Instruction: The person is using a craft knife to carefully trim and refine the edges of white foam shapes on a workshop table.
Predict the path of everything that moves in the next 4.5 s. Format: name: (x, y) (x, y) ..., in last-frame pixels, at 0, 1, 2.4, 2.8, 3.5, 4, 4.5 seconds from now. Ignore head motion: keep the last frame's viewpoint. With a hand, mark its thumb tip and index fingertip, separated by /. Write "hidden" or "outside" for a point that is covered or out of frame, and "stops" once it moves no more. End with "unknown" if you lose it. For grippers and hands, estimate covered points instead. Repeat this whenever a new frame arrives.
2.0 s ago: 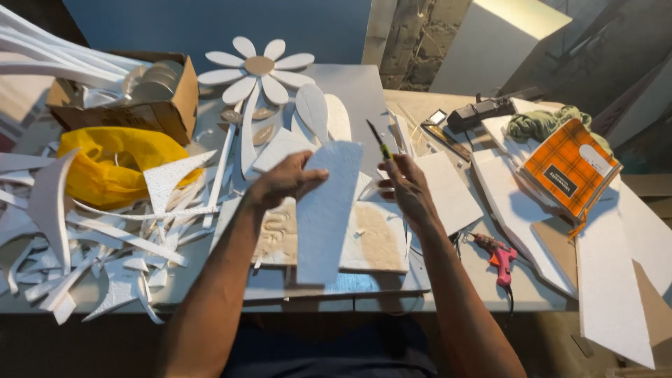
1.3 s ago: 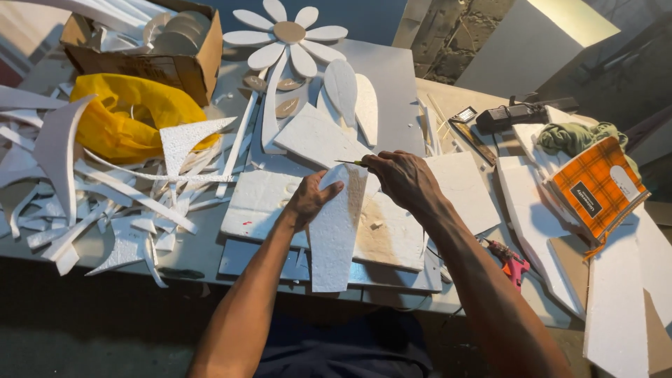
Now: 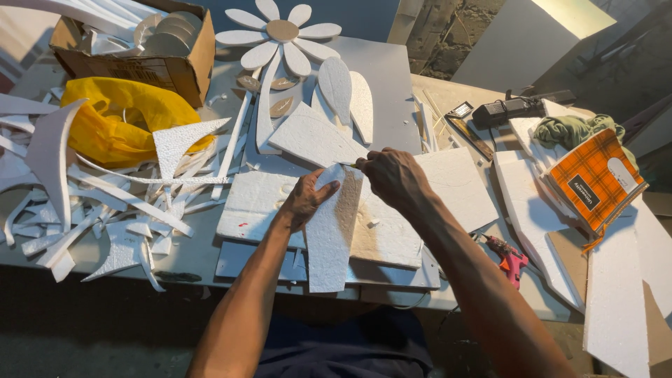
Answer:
green-handled craft knife: (358, 166) (353, 172) (354, 190) (358, 198) (348, 177) stops
white foam petal piece: (332, 228) (330, 223) (332, 221) (334, 204) (324, 176) (322, 171) (322, 150)
left hand: (347, 184)/(344, 187) (344, 179)/(345, 177) (339, 177)/(339, 175) (325, 170)/(322, 168) (333, 173)/(323, 165) (325, 181)/(317, 179) (342, 177)/(334, 174)
right hand: (374, 173)/(365, 175) (364, 179)/(362, 185) (355, 203)/(355, 204) (359, 214)/(359, 210) (353, 188)/(350, 189) (351, 195)/(348, 196) (351, 195)/(351, 185)

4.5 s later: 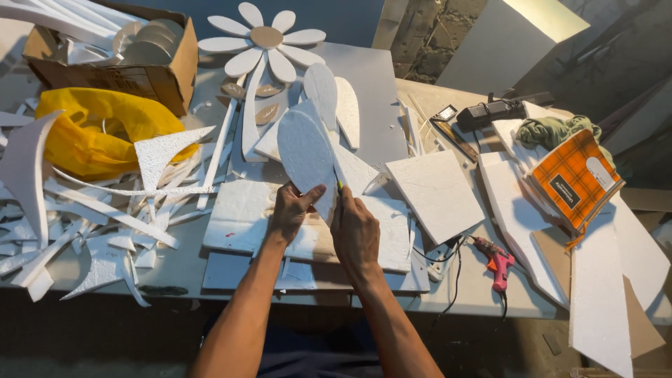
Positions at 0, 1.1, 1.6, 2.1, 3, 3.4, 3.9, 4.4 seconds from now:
green-handled craft knife: (340, 186) (338, 207) (338, 190) (340, 206) (346, 237) (422, 195) (444, 156) (389, 213)
white foam petal piece: (310, 158) (310, 159) (311, 144) (309, 144) (296, 141) (350, 131) (374, 173) (328, 182)
left hand: (330, 184)/(322, 181) (322, 183)/(315, 184) (327, 188)/(322, 180) (325, 182)/(319, 182) (315, 173)/(312, 174) (336, 172)/(335, 157) (328, 191)/(325, 157) (325, 171)/(319, 155)
right hand: (340, 202)/(339, 191) (339, 221)/(335, 220) (338, 203)/(338, 200) (339, 220)/(339, 218) (350, 251)/(348, 245) (420, 206)/(421, 200) (425, 161)/(427, 164) (380, 223)/(370, 216)

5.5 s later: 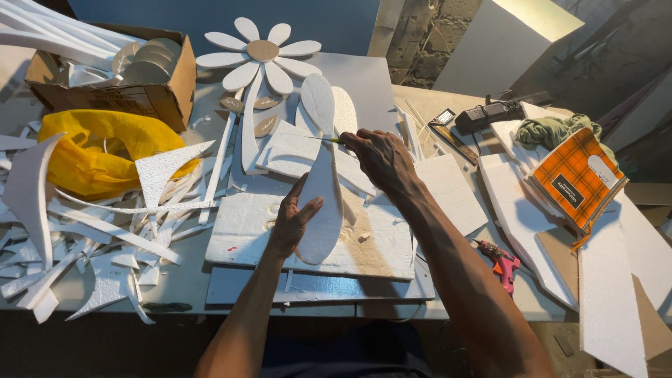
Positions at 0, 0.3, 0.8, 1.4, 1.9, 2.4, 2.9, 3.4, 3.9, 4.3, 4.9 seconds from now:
green-handled craft knife: (338, 141) (348, 140) (377, 149) (333, 136) (332, 134) (339, 135) (351, 137) (334, 155) (328, 149) (330, 159) (338, 171)
right hand: (355, 147)/(341, 142) (365, 146)/(350, 140) (382, 163)/(377, 159) (343, 144)/(338, 143) (349, 139)/(341, 141) (361, 139)/(346, 142) (367, 144)/(352, 140) (337, 171)/(334, 165) (332, 164)/(328, 161) (332, 174)/(331, 171) (342, 183)/(340, 183)

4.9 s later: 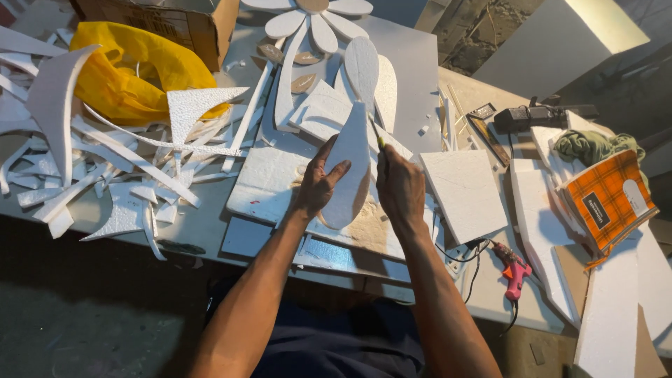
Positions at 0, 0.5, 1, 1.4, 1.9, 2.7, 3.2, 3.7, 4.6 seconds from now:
green-handled craft knife: (380, 143) (373, 129) (375, 142) (374, 147) (376, 161) (374, 148) (375, 153) (377, 169) (371, 179)
right hand: (382, 156)/(379, 156) (374, 144)/(371, 141) (377, 154)/(373, 150) (374, 162)/(372, 157) (376, 176)/(375, 176) (380, 159)/(373, 156) (379, 168)/(374, 165) (379, 183)/(376, 182) (372, 198)/(372, 193)

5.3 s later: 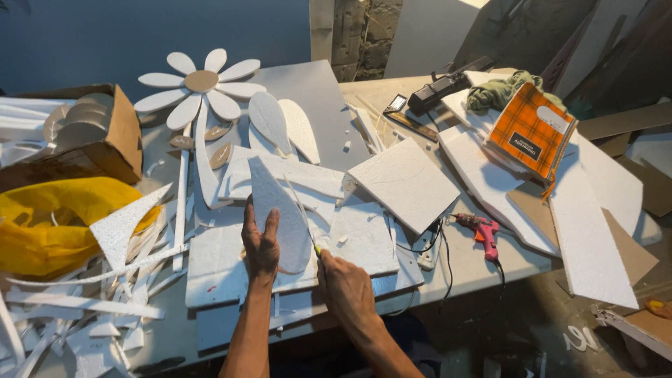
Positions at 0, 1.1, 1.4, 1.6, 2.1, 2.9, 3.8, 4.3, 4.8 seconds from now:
green-handled craft knife: (317, 250) (316, 252) (324, 219) (323, 225) (323, 239) (316, 241) (359, 142) (347, 157) (344, 181)
white foam petal piece: (279, 217) (271, 210) (270, 191) (270, 196) (266, 197) (256, 198) (308, 181) (312, 220) (312, 242)
left hand: (273, 211)/(250, 194) (265, 208)/(240, 192) (299, 212)/(269, 197) (298, 212)/(267, 198) (296, 209)/(265, 197) (290, 212)/(254, 196) (323, 239)/(302, 213) (319, 203)/(313, 184) (325, 222)/(322, 207)
right hand: (320, 263)/(322, 254) (318, 267)/(320, 271) (326, 234)/(325, 226) (326, 240)/(326, 235) (325, 254)/(325, 256) (317, 251)/(318, 255) (346, 155)/(354, 147) (343, 169)/(344, 168) (352, 188)/(344, 181)

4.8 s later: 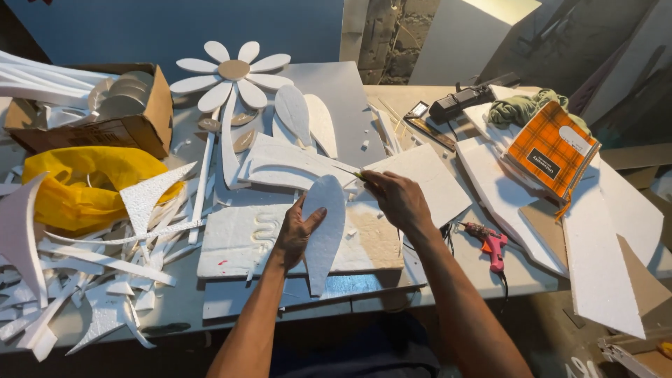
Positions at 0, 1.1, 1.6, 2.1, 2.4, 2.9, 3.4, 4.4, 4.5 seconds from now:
green-handled craft knife: (359, 175) (363, 168) (365, 172) (414, 137) (393, 143) (357, 175) (350, 175) (373, 125) (364, 112)
white foam petal piece: (322, 229) (320, 230) (330, 200) (370, 155) (353, 165) (315, 128) (303, 161) (350, 119) (335, 108)
flat white foam slab: (294, 168) (294, 168) (294, 168) (294, 168) (294, 168) (294, 168) (294, 168) (290, 155) (292, 150)
left hand: (337, 212)/(335, 197) (331, 209)/(328, 203) (335, 210)/(330, 203) (325, 213)/(326, 194) (344, 205)/(339, 195) (324, 171)/(316, 164) (318, 198)/(308, 192) (278, 178)/(288, 173) (266, 178)/(275, 180)
right hand: (366, 183)/(359, 176) (372, 175)/(368, 174) (348, 177)/(355, 177) (396, 141)/(403, 146) (375, 149)/(382, 153) (343, 182)/(346, 179) (350, 180)/(348, 179) (361, 131)/(368, 132) (354, 114)/(358, 119)

